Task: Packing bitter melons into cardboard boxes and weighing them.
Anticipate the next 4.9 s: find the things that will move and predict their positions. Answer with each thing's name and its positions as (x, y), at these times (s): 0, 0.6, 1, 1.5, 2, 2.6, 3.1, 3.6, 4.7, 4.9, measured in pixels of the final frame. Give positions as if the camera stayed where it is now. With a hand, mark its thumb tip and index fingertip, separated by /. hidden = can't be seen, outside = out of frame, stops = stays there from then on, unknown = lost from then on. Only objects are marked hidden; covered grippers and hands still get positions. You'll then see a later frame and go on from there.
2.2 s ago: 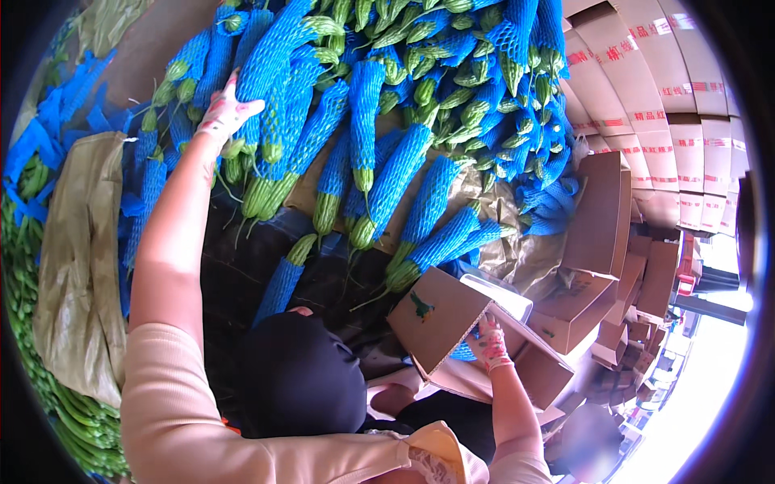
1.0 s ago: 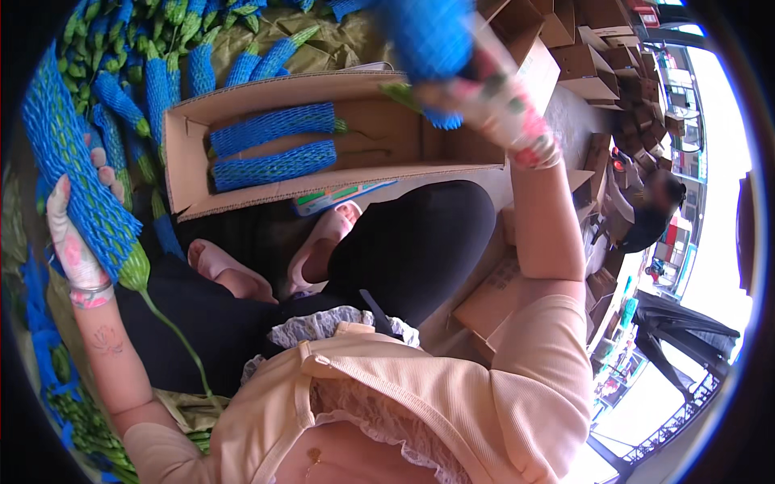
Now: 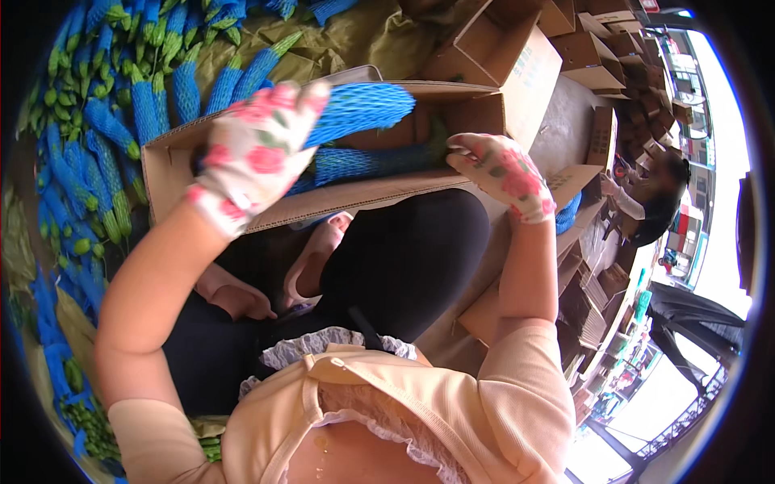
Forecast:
bitter melon in blue net: (345, 113) (378, 152) (360, 138) stops
bitter melon in blue net: hidden hidden (45, 190) (72, 176) (59, 198) (56, 185) hidden hidden hidden hidden
bitter melon in blue net: hidden hidden hidden hidden hidden hidden (82, 186) (96, 197) (328, 171) (269, 189)
bitter melon in blue net: hidden hidden hidden hidden hidden hidden hidden hidden (99, 187) (72, 206)
left hand: (299, 151)/(321, 91) (360, 166)/(373, 133) (83, 171)/(90, 164) (101, 179)/(78, 196) (72, 209)/(74, 203) (91, 182)/(62, 190) (93, 195)/(68, 187) (92, 222)/(98, 210) (83, 181)/(93, 183) (61, 204)/(65, 202)
right hand: (457, 162)/(456, 153) (401, 151)/(389, 121) (396, 162)/(381, 126) (415, 171)/(413, 123) (291, 113)/(268, 79) (310, 174)/(283, 142) (291, 183)/(280, 152) (213, 211)/(198, 189) (375, 219)/(363, 162) (317, 193)/(305, 163)

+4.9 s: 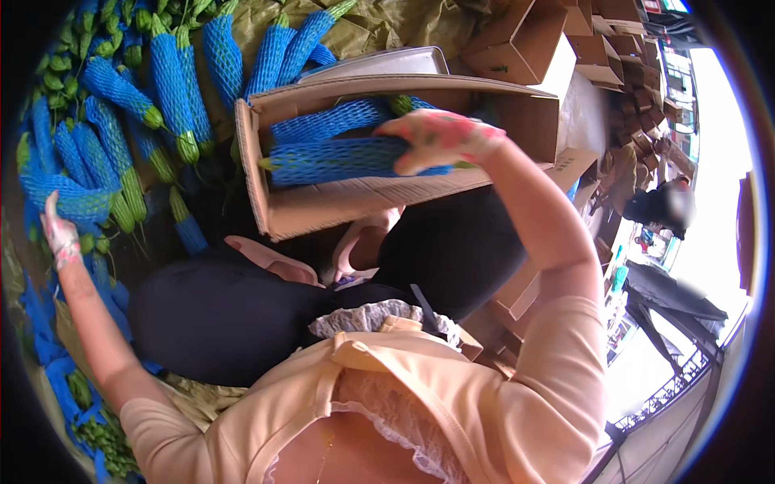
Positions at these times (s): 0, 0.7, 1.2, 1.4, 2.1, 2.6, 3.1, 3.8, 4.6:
bitter melon in blue net: (67, 194) (427, 138) (353, 129) (335, 123) (304, 138) (310, 129) (304, 139) (360, 130) hidden
curved bitter melon in blue net: (117, 91) (117, 91) (117, 91) (117, 91) (117, 91) (117, 91) (108, 79) (526, 85) (342, 119)
left hand: (53, 194)/(56, 190) (306, 153)/(304, 77) (335, 189)/(306, 176) (338, 202)/(308, 195) (340, 201)/(320, 190) (153, 88)/(153, 83) (133, 91)/(141, 98) (334, 167)/(314, 116) (342, 184)/(324, 146)
right hand: (410, 169)/(388, 137) (509, 189)/(433, 59) (389, 172)/(359, 147) (398, 172)/(364, 141) (310, 152)/(308, 115) (321, 146)/(323, 113) (314, 155)/(314, 122) (574, 166)/(555, 103) (342, 140)/(331, 108)

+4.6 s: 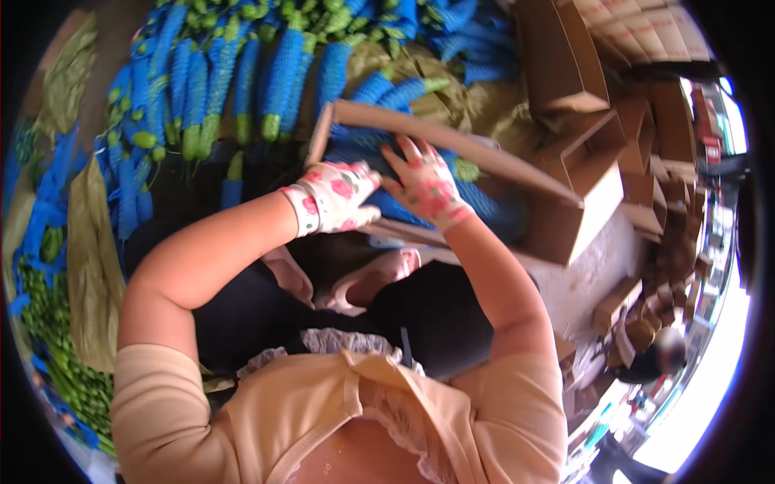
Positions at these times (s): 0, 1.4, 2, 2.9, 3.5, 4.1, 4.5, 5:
bitter melon in blue net: hidden (262, 42) (344, 16) (482, 182) (367, 187) (392, 176) (392, 176) hidden
bitter melon in blue net: hidden hidden (112, 93) (437, 137) (379, 135) (397, 145) stops
left hand: (371, 212)/(371, 178) (175, 55)/(193, 44) (114, 108)/(107, 115) (414, 206)/(414, 147) (456, 194)/(488, 174) (277, 64)/(293, 42) (172, 152)/(167, 144) (131, 117)/(118, 117)
right hand: (387, 180)/(389, 150) (205, 89)/(223, 83) (281, 74)/(314, 69) (459, 244)/(462, 212) (502, 286)/(471, 271) (572, 284)/(562, 258) (472, 224)/(476, 214) (491, 234)/(492, 233)

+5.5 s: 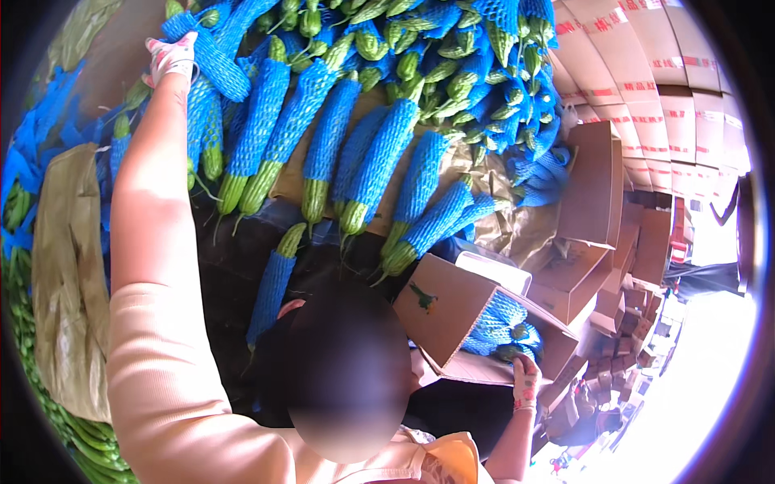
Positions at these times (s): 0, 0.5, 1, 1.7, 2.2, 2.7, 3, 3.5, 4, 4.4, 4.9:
long open cardboard box: (482, 324) (482, 324) (482, 324) (482, 324) (482, 324) (489, 317) (496, 354) (497, 401) (490, 397) (533, 393) (533, 393)
short bitter melon in blue net: (208, 54) (196, 50) (228, 70) (548, 345) (547, 342) hidden hidden hidden hidden hidden hidden
left hand: (195, 28)/(153, 43) (228, 64)/(194, 73) (228, 124)/(220, 98) (525, 332)/(541, 317) (478, 255)/(485, 202) (402, 238)/(388, 225) (477, 324)/(460, 316) (473, 393)/(462, 398) (467, 320)/(463, 307) (455, 311)/(450, 296) (402, 321)/(406, 307)
right hand: (517, 362)/(516, 357) (517, 359)/(515, 354) (513, 357)/(514, 351) (498, 349)/(512, 330) (545, 382)/(556, 368) (515, 364)/(518, 361) (515, 395)/(515, 395) (474, 428)/(476, 425) (453, 397)/(452, 391) (530, 368)/(532, 365) (575, 262)/(590, 257)

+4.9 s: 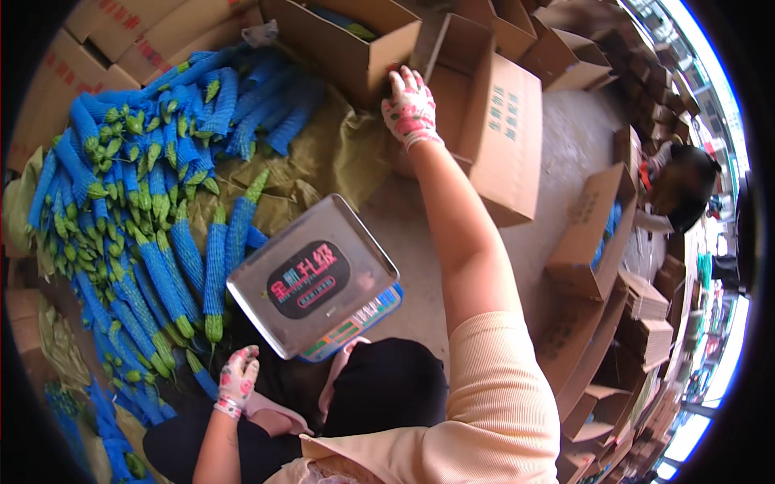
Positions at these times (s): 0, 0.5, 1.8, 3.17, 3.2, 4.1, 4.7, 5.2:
large open cardboard box with long melons: (345, 42) (349, 37) (505, 263) (282, 334) (282, 334) (464, 354) (504, 397) (518, 398)
left hand: (254, 364)/(255, 350) (255, 368)/(254, 355) (458, 149)/(465, 150) (141, 389)/(118, 357) (141, 385)/(119, 353) (285, 264)/(291, 251) (429, 344)/(451, 313) (218, 324)/(218, 288)
right hand: (387, 102)/(393, 73) (356, 59)/(366, 59) (520, 376)/(526, 385) (469, 317)/(445, 285) (462, 314)/(436, 282) (500, 397)/(503, 397) (490, 452)/(496, 452) (484, 363)/(503, 348)

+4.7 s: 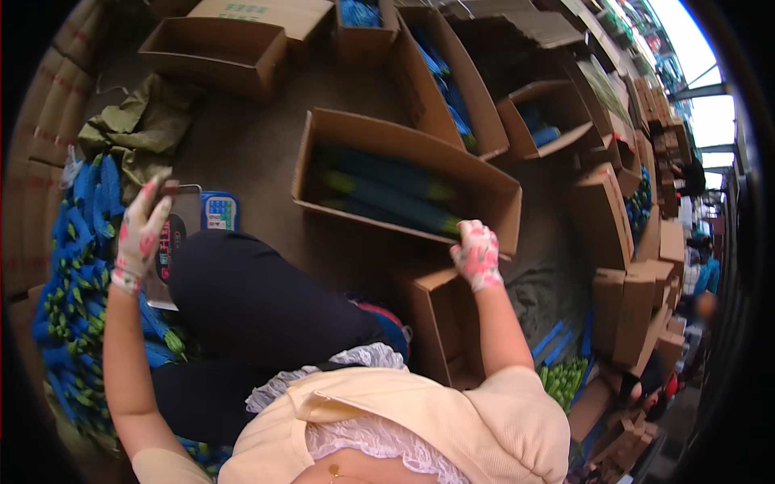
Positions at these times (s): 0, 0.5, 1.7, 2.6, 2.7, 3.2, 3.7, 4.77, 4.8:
large open cardboard box with long melons: (406, 184) (433, 175) (381, 170) stops
cardboard box with red print: (446, 324) (446, 324) (537, 348) (154, 271) (155, 278) (150, 270) stops
bunch of bitter melons in blue nets: (156, 335) (156, 335) (156, 335) (156, 335) (156, 335) (156, 335) (159, 339) (88, 289) (94, 272)
left hand: (169, 197)/(172, 170) (134, 319)/(127, 302) (151, 324)/(152, 312) (167, 371)/(168, 368) (171, 359)/(171, 360) (142, 347)/(155, 355) (155, 351)/(160, 354) (46, 290)/(55, 251) (54, 276)/(64, 238)
right hand: (451, 241)/(456, 235) (364, 178)/(366, 152) (576, 349)/(581, 335) (167, 253)/(162, 256) (163, 262)/(157, 264) (119, 346)/(118, 328) (150, 334)/(161, 329) (76, 273)/(78, 265) (85, 263)/(88, 255)

